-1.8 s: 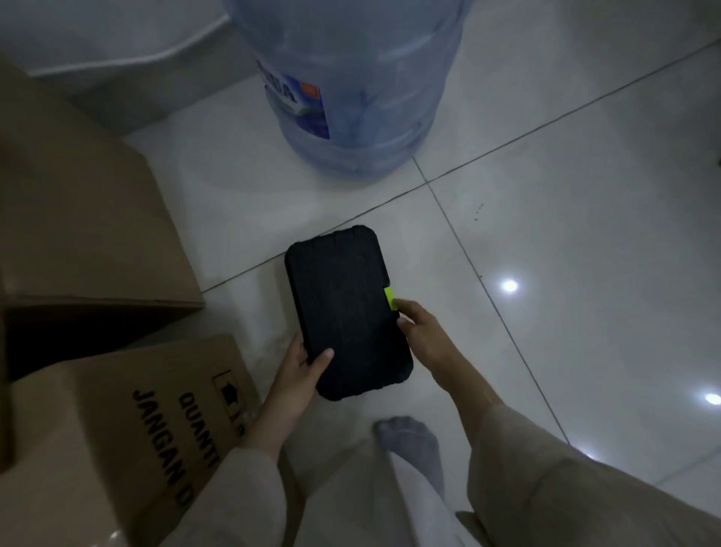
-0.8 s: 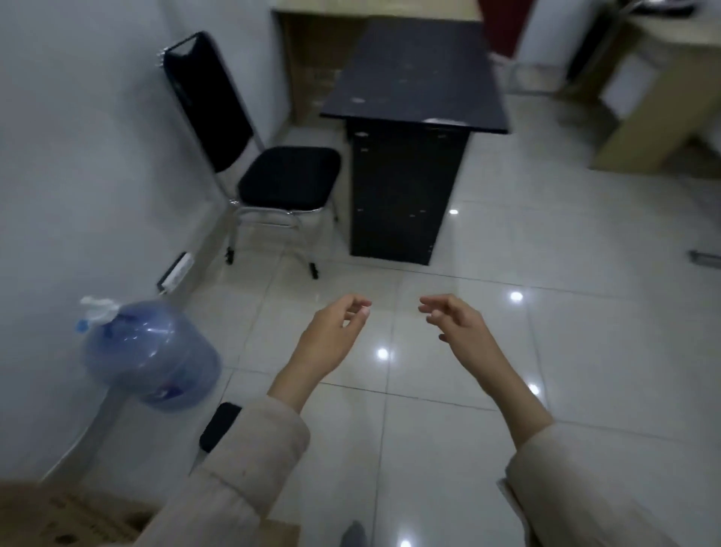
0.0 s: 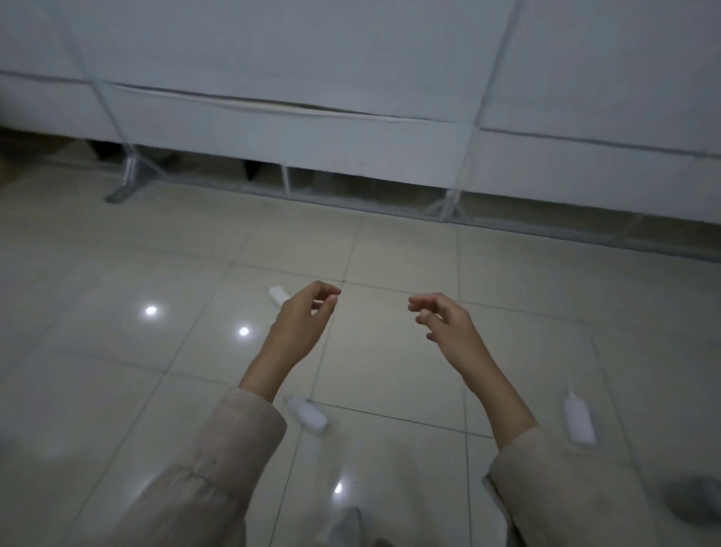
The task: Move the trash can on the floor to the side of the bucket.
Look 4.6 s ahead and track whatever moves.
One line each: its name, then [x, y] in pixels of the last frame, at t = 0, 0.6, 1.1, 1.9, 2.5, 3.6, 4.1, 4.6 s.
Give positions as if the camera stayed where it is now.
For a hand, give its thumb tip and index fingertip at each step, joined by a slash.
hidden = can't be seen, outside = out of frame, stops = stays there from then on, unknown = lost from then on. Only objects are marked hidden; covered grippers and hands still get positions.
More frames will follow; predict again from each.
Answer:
small gray swing-lid trash can: [693, 500] [693, 500] [693, 500] [693, 500] [693, 500] outside [684, 298] outside
left hand: [340, 296]/[349, 295] [546, 312]/[555, 317] outside outside [716, 478]/[713, 470] outside outside/[699, 268] outside
right hand: [429, 313]/[416, 302] [655, 391]/[652, 371] outside outside outside outside outside/[719, 254] outside

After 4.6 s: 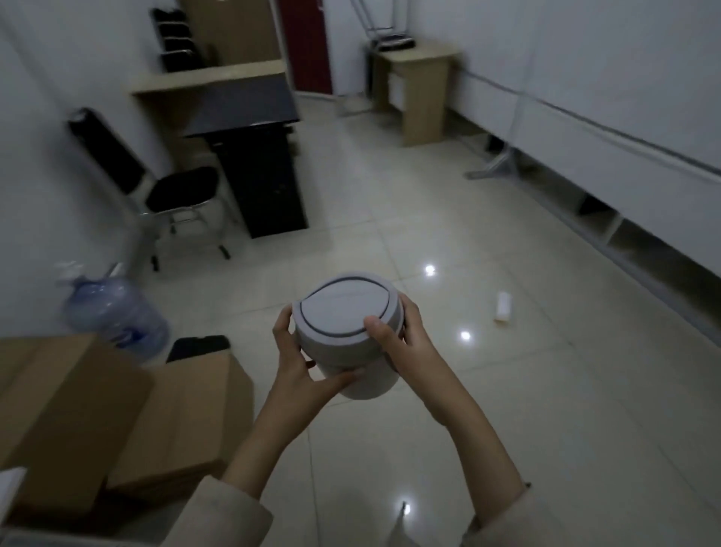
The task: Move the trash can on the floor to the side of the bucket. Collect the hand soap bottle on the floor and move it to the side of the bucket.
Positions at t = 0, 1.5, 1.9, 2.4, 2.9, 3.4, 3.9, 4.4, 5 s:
small gray swing-lid trash can: [349, 330] [119, 191] [121, 211] [161, 273] [191, 316] [197, 314] [197, 314] [197, 314] hidden
left hand: [355, 369]/[293, 301] [119, 178]/[88, 186] [110, 194]/[95, 201] [148, 263]/[141, 271] [183, 311]/[176, 316] [170, 283]/[171, 283] [132, 198]/[133, 191] [195, 149]/[197, 144] [318, 160]/[324, 153]
right hand: [359, 317]/[373, 278] [120, 162]/[119, 164] [120, 185]/[118, 189] [159, 255]/[159, 257] [189, 302]/[186, 303] [179, 272]/[177, 276] [159, 184]/[153, 184] [235, 143]/[230, 140] [365, 176]/[361, 167]

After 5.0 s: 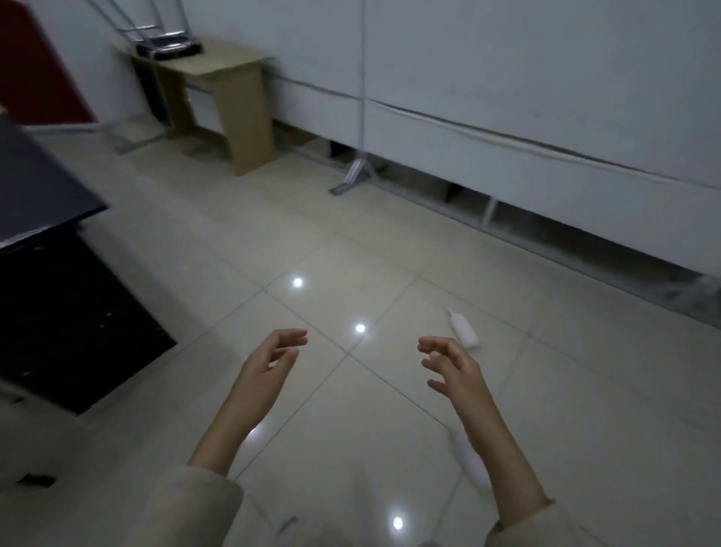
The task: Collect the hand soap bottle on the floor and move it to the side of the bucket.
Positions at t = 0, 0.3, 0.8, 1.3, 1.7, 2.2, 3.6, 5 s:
translucent pump soap bottle: [471, 460] [471, 460] [471, 460] [471, 460] [468, 457] [479, 385] [435, 296] [673, 382]
white pump bottle with orange soap: [463, 328] [463, 328] [463, 328] [463, 328] [463, 328] [463, 328] [464, 320] [708, 500]
left hand: [301, 351]/[314, 335] [417, 338]/[433, 328] [490, 326]/[504, 325] [475, 366]/[488, 368] [456, 398]/[466, 401] [463, 366]/[467, 360] [443, 290]/[432, 289] [713, 412]/outside
right hand: [439, 357]/[426, 345] [558, 399]/[551, 383] [573, 413]/[571, 397] [503, 446]/[510, 435] [459, 477]/[478, 460] [475, 389]/[484, 384] [461, 330]/[474, 326] [657, 484]/outside

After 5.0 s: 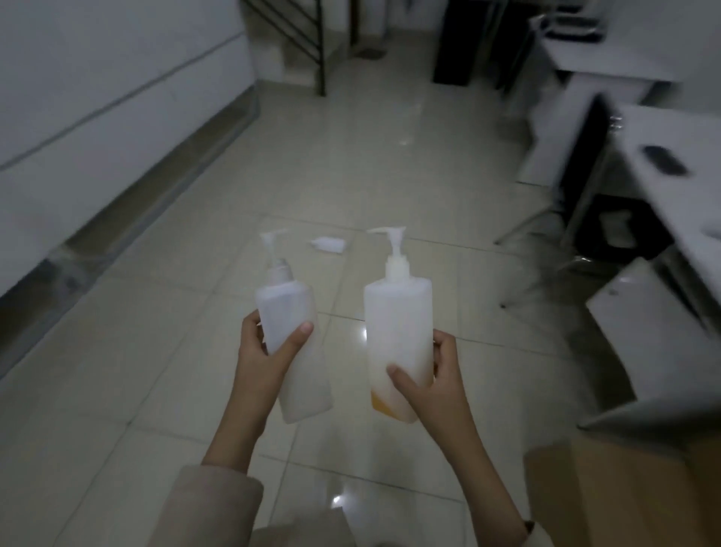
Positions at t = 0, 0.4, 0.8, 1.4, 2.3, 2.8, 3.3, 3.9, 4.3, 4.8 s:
translucent pump soap bottle: [293, 347] [594, 422] outside outside outside outside outside outside outside hidden
white pump bottle with orange soap: [399, 344] [709, 519] outside outside outside outside outside outside outside hidden
left hand: [327, 329]/[291, 308] [640, 445]/[591, 377] outside outside outside outside outside outside outside [516, 362]/[532, 355]
right hand: [397, 373]/[428, 339] [699, 516]/outside outside outside outside outside outside outside outside [671, 415]/[685, 409]

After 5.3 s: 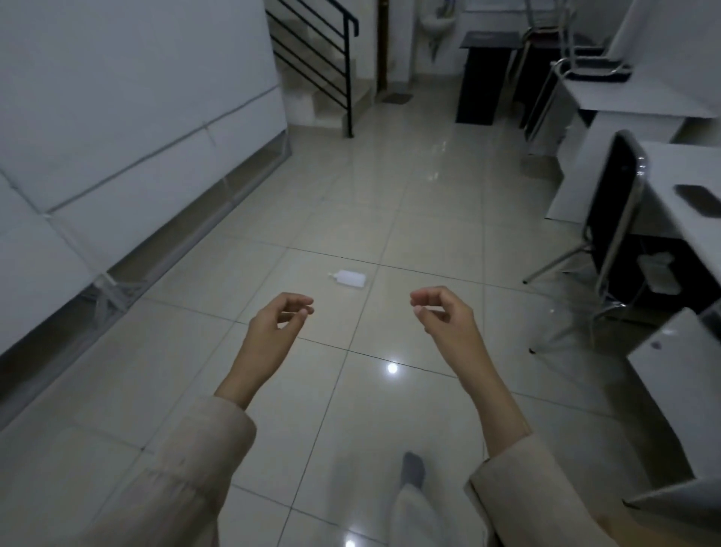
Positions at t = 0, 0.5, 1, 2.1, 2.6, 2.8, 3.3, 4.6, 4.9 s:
white pump soap bottle: [350, 279] [350, 279] [350, 279] [348, 277] [347, 205] [351, 160] [411, 110] outside outside
left hand: [305, 310]/[314, 303] [319, 216]/[324, 211] [318, 185]/[321, 183] [327, 263]/[330, 260] [341, 204]/[334, 207] [351, 152]/[349, 161] [421, 106]/[428, 109] outside unknown
right hand: [417, 309]/[412, 301] [398, 217]/[393, 214] [374, 191]/[370, 188] [355, 284]/[358, 277] [348, 214]/[354, 208] [351, 170]/[357, 170] [408, 131]/[424, 127] outside unknown

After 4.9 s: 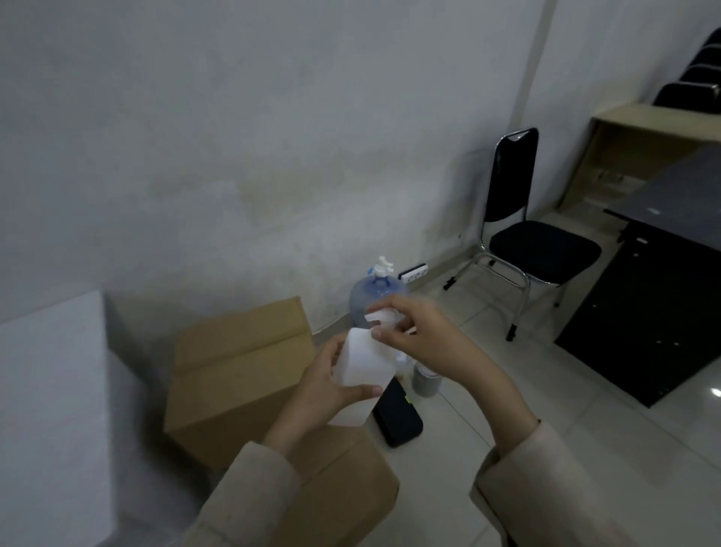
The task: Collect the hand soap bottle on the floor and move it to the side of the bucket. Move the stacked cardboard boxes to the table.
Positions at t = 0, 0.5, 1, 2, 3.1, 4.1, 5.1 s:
white pump soap bottle: [363, 370] [422, 269] [442, 232] [428, 290] [411, 326] [400, 335] [400, 335]
taped brown cardboard box: [240, 378] [240, 378] [240, 378] [240, 378] [240, 378] [244, 371] [227, 356]
left hand: [386, 388]/[363, 336] [434, 287]/[416, 260] [435, 250]/[428, 239] [409, 292]/[405, 283] [402, 319]/[396, 312] [287, 381]/[273, 377] [265, 390]/[253, 359]
right hand: [372, 327]/[365, 313] [427, 245]/[430, 246] [442, 224]/[444, 221] [430, 289]/[432, 289] [415, 332]/[411, 326] [309, 367]/[312, 342] [295, 331]/[295, 326]

